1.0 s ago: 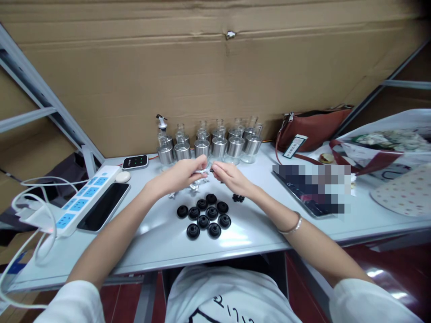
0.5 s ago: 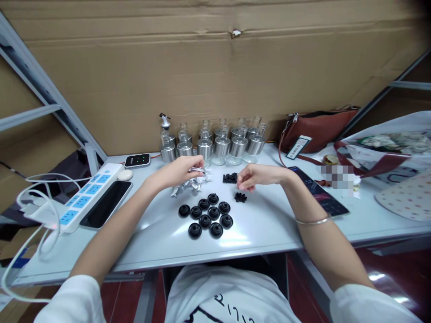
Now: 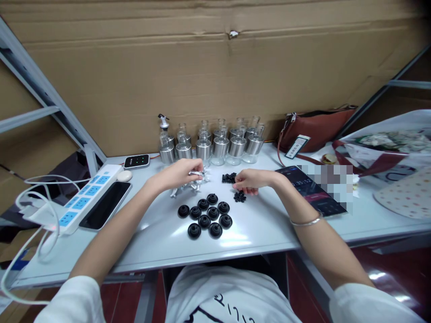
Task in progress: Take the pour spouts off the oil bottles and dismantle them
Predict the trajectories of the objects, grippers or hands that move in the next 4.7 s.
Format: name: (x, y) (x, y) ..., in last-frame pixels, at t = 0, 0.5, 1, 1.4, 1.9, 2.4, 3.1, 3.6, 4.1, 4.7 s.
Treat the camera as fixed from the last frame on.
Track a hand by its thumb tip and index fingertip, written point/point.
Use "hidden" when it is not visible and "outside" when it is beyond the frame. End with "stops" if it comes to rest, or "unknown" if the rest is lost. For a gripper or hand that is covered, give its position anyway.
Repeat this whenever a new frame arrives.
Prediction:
silver metal pour spout: (196, 173) (196, 174) (208, 168) (206, 168) (204, 167) (200, 170) (200, 169) (161, 157) (170, 180) hidden
round black spout collar: hidden hidden (214, 170) (211, 167) (209, 168) (205, 172) (209, 171) (221, 181) (222, 197) (225, 198)
left hand: (201, 178)/(199, 176) (203, 179)/(198, 178) (210, 170)/(211, 169) (207, 165)/(203, 169) (207, 163)/(199, 173) (204, 162)/(187, 170) (208, 160)/(186, 170) (159, 153)/(151, 163) (168, 180)/(172, 180) (150, 129)/(150, 123)
right hand: (229, 191)/(242, 190) (230, 196)/(240, 192) (214, 168)/(216, 172) (213, 162)/(216, 168) (211, 172)/(221, 174) (211, 177)/(214, 185) (215, 177)/(218, 186) (228, 182)/(223, 182) (229, 197)/(223, 198) (224, 186)/(222, 187)

